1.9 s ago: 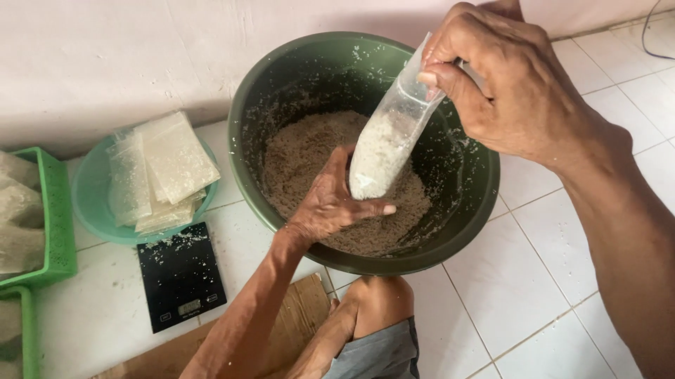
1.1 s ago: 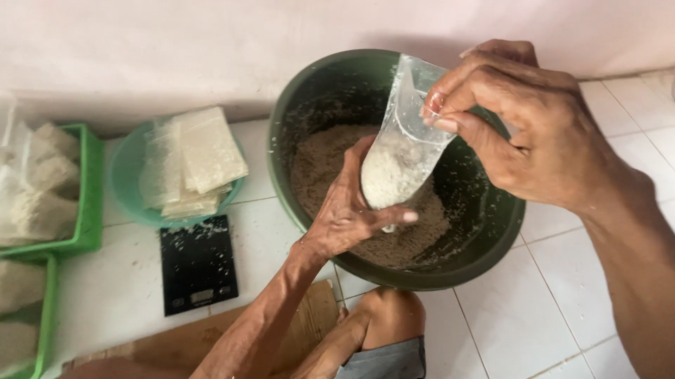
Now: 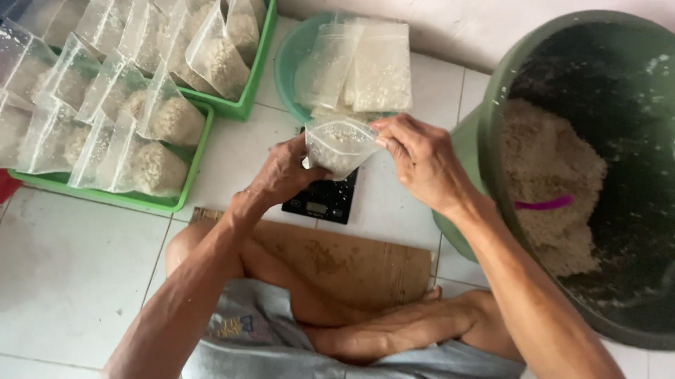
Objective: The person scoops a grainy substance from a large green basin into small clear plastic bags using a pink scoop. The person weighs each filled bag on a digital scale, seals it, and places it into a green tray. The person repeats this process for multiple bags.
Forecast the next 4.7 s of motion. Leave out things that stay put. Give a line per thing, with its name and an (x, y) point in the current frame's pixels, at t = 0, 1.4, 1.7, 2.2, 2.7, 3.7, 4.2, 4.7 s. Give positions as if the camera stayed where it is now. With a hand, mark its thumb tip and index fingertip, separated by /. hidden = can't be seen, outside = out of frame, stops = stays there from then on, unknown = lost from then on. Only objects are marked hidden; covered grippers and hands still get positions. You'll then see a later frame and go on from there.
left hand: (331, 173)/(327, 141) (296, 160)/(282, 151) (352, 243)/(346, 229) (384, 257)/(374, 258) (520, 214)/(505, 192) outside (602, 186)/(635, 142) (302, 138)/(300, 124)
right hand: (382, 139)/(383, 147) (393, 170)/(396, 160) (382, 232)/(382, 228) (377, 233)/(376, 236) (562, 204)/(560, 206) outside outside (382, 163)/(384, 145)

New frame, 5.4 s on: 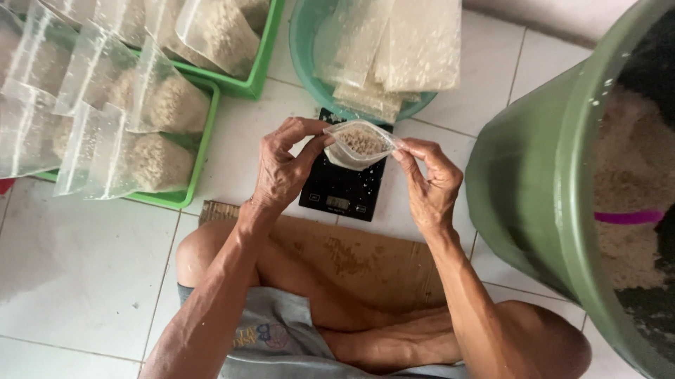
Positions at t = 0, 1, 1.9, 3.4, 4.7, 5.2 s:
clear zip bag full of grains: (358, 145) (419, 243) outside outside outside outside
left hand: (332, 134)/(335, 129) (380, 284)/(361, 186) outside outside outside outside
right hand: (396, 150)/(396, 145) (517, 253)/(521, 262) outside outside outside outside

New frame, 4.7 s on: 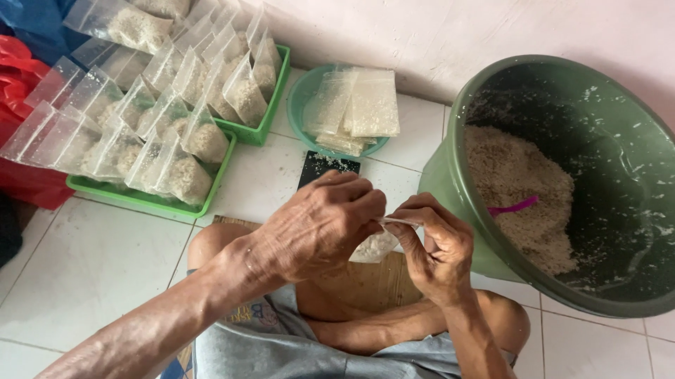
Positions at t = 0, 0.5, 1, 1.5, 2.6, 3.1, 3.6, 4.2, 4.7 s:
clear zip bag full of grains: (376, 242) (371, 238) (364, 236) (357, 272) (333, 252) (286, 212) (221, 179) (161, 138) (69, 73)
left hand: (382, 224)/(368, 221) (364, 213)/(350, 215) (353, 212)/(341, 214) (338, 235)/(329, 256) (314, 225)/(302, 230) (240, 185)/(239, 196) (160, 163)/(168, 172) (164, 167)/(162, 134) (83, 75)/(81, 83)
right hand: (389, 225)/(391, 220) (395, 222)/(394, 220) (391, 222)/(391, 217) (386, 254)/(387, 248) (355, 237)/(357, 235) (316, 198)/(320, 192) (250, 168)/(250, 159) (160, 89)/(166, 79) (282, 216)/(285, 219)

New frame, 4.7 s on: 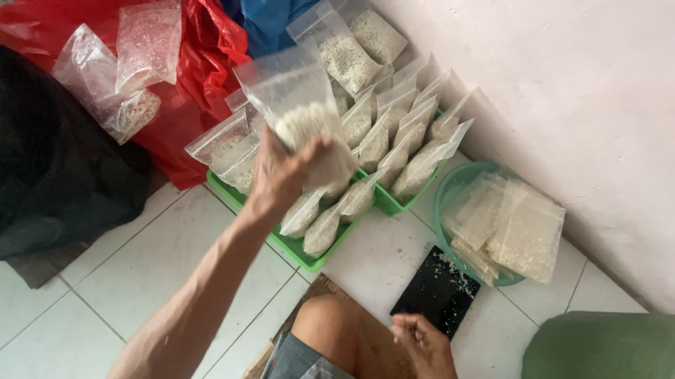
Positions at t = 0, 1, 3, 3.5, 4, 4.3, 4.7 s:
clear zip bag full of grains: (301, 118) (312, 65) (330, 87) stops
clear plastic zip pouch: (480, 211) (480, 211) (488, 208) (520, 200) (619, 353) outside outside
left hand: (327, 142)/(299, 124) (335, 85)/(307, 82) (531, 208)/(492, 168) (564, 199)/(521, 153) outside/(646, 317) outside outside

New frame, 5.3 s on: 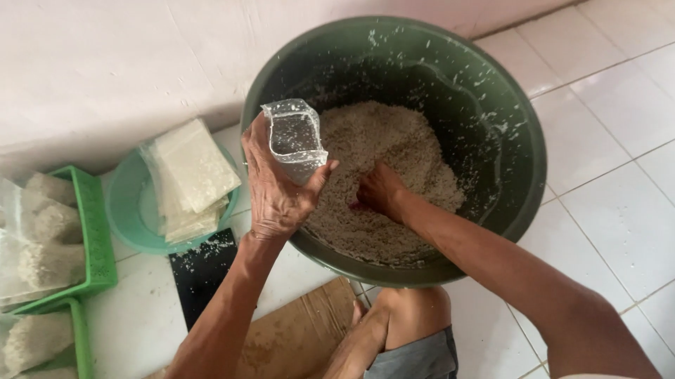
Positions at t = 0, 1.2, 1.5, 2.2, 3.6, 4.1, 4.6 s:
clear plastic zip pouch: (295, 140) (279, 156) (274, 145) (287, 137) (344, 142) (336, 148) (330, 140)
pink plastic scoop: (360, 204) (317, 125) (330, 121) (362, 110) (404, 103) (337, 142) (405, 105)
left hand: (338, 163)/(265, 113) (236, 143)/(288, 137) (320, 170)/(239, 124) (330, 167)/(253, 118) (357, 181)/(321, 117) (352, 183)/(321, 120) (348, 171)/(310, 116)
right hand: (372, 190)/(375, 196) (338, 128)/(335, 130) (326, 180)/(326, 178) (396, 114)/(386, 113) (445, 100)/(442, 109) (368, 149)/(357, 143) (443, 110)/(437, 105)

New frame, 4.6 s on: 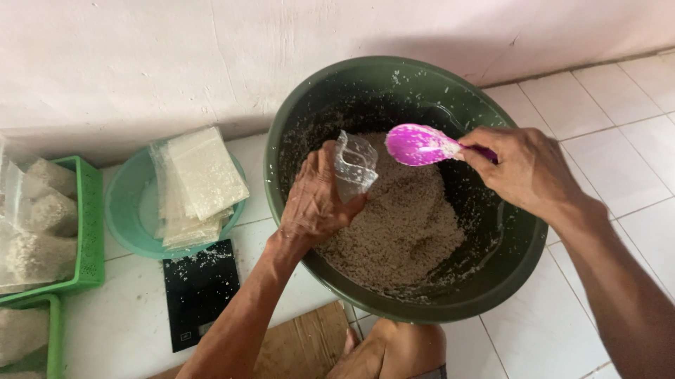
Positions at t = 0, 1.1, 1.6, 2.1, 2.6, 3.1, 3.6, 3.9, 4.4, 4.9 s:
pink plastic scoop: (427, 145) (406, 194) (383, 154) (358, 159) (421, 152) (390, 232) (390, 230) (407, 210) (377, 152) (381, 138)
left hand: (368, 200)/(338, 143) (366, 208)/(333, 152) (366, 210)/(334, 150) (363, 201)/(324, 151) (363, 197)/(324, 148) (362, 197)/(325, 147) (364, 197)/(327, 146) (364, 201)/(328, 148) (363, 204)/(332, 150) (363, 200)/(325, 150)
right hand: (463, 155)/(457, 149) (426, 199)/(425, 203) (422, 148)/(416, 146) (398, 177)/(389, 163) (453, 164)/(451, 161) (408, 226)/(409, 225) (404, 226)/(404, 232) (433, 209)/(436, 214) (408, 146)/(410, 154) (422, 153)/(418, 145)

